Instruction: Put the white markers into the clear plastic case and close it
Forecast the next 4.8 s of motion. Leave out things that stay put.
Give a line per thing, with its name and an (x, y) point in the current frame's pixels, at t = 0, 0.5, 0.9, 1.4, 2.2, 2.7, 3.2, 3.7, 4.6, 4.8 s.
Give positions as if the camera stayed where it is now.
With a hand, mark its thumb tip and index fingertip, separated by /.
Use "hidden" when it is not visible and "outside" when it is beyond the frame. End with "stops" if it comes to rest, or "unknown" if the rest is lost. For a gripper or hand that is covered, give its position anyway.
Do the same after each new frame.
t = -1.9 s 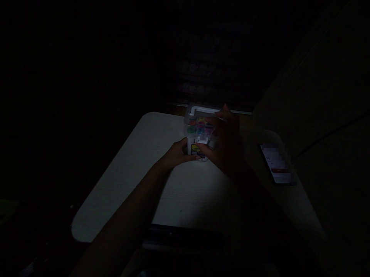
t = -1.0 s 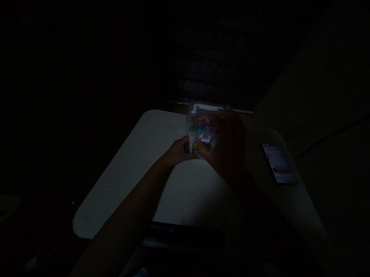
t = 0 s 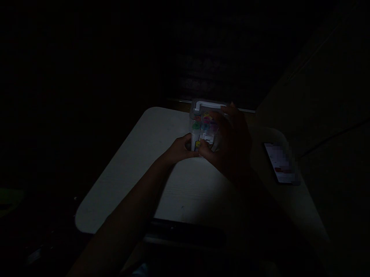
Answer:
right hand: (207, 139)/(208, 114) (208, 139)/(207, 114) (206, 138)/(206, 113) (204, 140)/(205, 112) (206, 137)/(203, 112) (209, 133)/(203, 116) (210, 131)/(205, 117) (210, 131)/(205, 117) (209, 136)/(206, 118) (211, 140)/(204, 116)

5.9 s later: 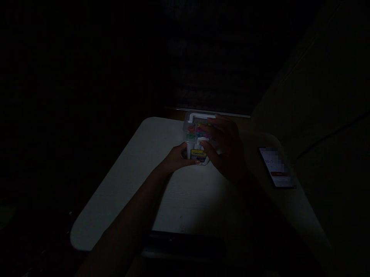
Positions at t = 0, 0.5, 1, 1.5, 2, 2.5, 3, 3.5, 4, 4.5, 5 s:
clear plastic marker case with hinged lid: (199, 141) (198, 140) (198, 140) (198, 140) (200, 143) (203, 147) (202, 147) (202, 145) (198, 141) (198, 142) (197, 144)
bunch of white markers: hidden hidden hidden hidden hidden (205, 142) (204, 141) (203, 138) (198, 138) (198, 138) (200, 141)
left hand: (199, 163)/(195, 150) (199, 162)/(195, 149) (199, 161)/(195, 149) (199, 160)/(195, 149) (199, 166)/(196, 154) (199, 170)/(199, 156) (200, 169)/(199, 156) (200, 165)/(197, 154) (196, 158)/(187, 133) (191, 152)/(181, 134) unknown
right hand: (203, 141)/(200, 129) (208, 143)/(204, 139) (209, 141)/(204, 142) (206, 145)/(203, 145) (210, 147)/(217, 118) (230, 123)/(229, 111) (226, 124)/(218, 120) (223, 129)/(217, 117) (217, 132)/(215, 121) (225, 131)/(218, 129) (225, 135)/(220, 139)

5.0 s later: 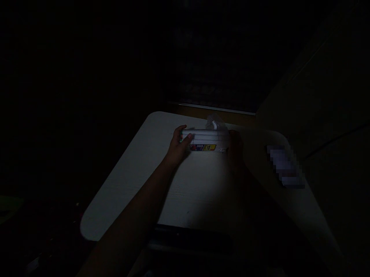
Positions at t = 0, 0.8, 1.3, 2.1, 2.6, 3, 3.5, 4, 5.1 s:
bunch of white markers: (206, 137) (208, 139) (207, 139) (230, 141) (239, 148) (238, 150) (235, 151) (238, 150) (243, 154)
white marker with green cap: hidden hidden hidden (229, 148) (236, 156) (225, 161) (225, 158) hidden hidden
right hand: (232, 131)/(226, 135) (231, 136)/(229, 136) (227, 137)/(224, 135) (250, 138)/(247, 136) (257, 146)/(254, 142) (230, 152)/(233, 142) (225, 152)/(230, 141) (235, 148)/(235, 142) (218, 146)/(213, 143)

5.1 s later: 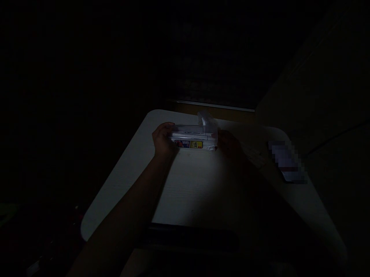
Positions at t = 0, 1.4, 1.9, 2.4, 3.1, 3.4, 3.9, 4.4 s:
pair of white markers with pink and blue caps: hidden (209, 136) (229, 160) (220, 190) (238, 163) (239, 160) stops
right hand: (218, 140)/(212, 138) (223, 146)/(219, 133) (235, 179)/(238, 168) (240, 190)/(241, 180) (244, 176)/(238, 159) (234, 162)/(228, 151) (237, 163)/(236, 148) (238, 152)/(237, 140)

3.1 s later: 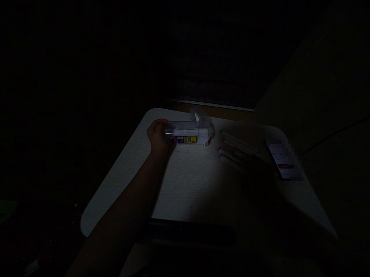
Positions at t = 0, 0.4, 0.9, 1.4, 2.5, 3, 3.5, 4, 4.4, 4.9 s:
bunch of white markers: (241, 145) (241, 145) (241, 145) (241, 144) (241, 145) (241, 144) (240, 142) (239, 141) (244, 140) (248, 141)
pair of white markers with pink and blue caps: (236, 160) (237, 157) (238, 157) (236, 156) (228, 173) (240, 158) (241, 157) (240, 155) (241, 154) (244, 152)
right hand: (242, 173)/(236, 157) (232, 160)/(226, 149) (235, 161)/(234, 146) (236, 149)/(235, 138) (216, 174)/(214, 155) (232, 157)/(232, 142) (229, 155)/(234, 140) (229, 155)/(235, 140) (231, 149)/(238, 137) (232, 146)/(244, 134)

